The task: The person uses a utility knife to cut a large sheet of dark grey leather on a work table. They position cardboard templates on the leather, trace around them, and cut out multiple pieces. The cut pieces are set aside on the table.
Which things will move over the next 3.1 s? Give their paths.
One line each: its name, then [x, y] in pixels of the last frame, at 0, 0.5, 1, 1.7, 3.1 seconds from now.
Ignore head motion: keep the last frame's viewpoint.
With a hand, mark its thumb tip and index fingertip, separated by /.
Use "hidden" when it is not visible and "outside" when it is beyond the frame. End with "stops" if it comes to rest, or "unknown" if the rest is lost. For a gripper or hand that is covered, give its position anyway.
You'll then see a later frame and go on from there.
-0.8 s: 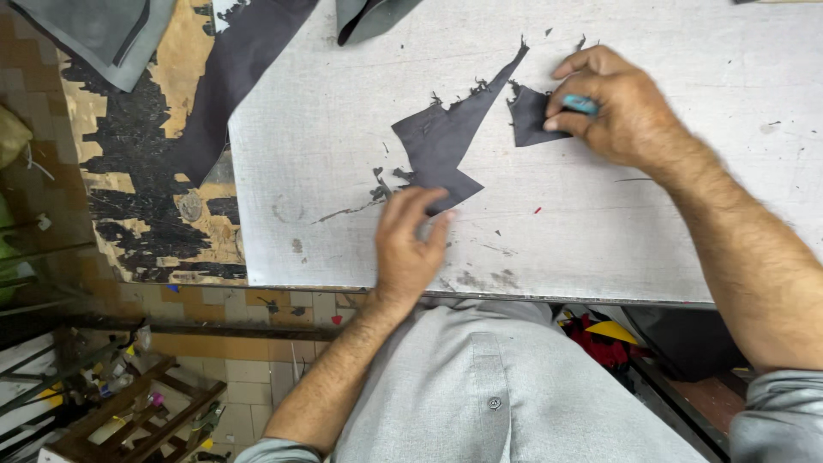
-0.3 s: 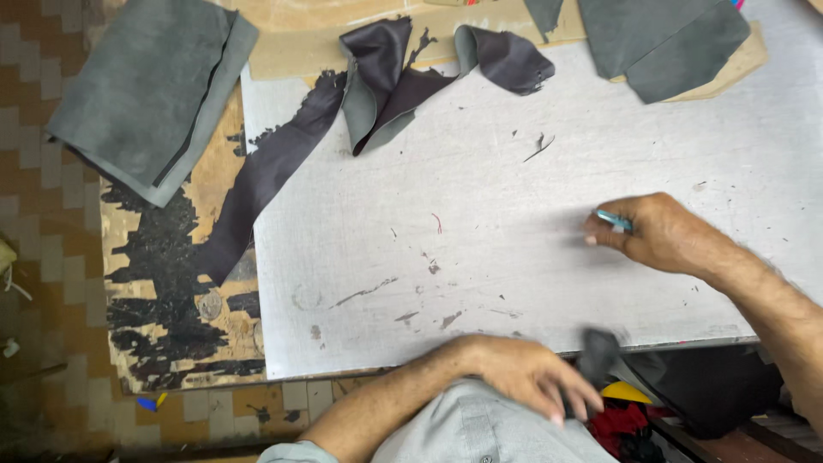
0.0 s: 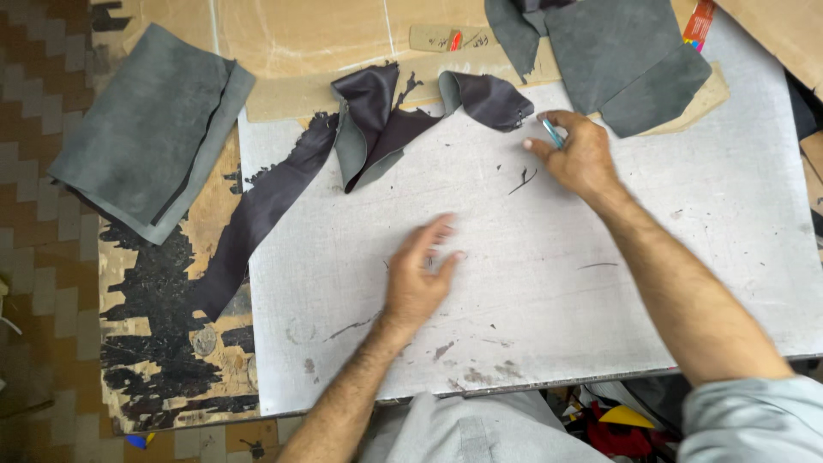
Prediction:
blue utility knife: [553, 132] [621, 144] outside [727, 212] [741, 223]
long ragged dark leather strip: [369, 118] [373, 133] [484, 169] [526, 225] [498, 243]
left hand: [460, 258]/[453, 219] [356, 191]/[355, 166] [416, 205]/[378, 151] [398, 263]/[387, 246] [405, 249]/[396, 249]
right hand: [523, 145]/[539, 118] [595, 153]/[600, 155] [791, 243]/[811, 246] [663, 231]/[694, 219] [560, 306]/[588, 216]

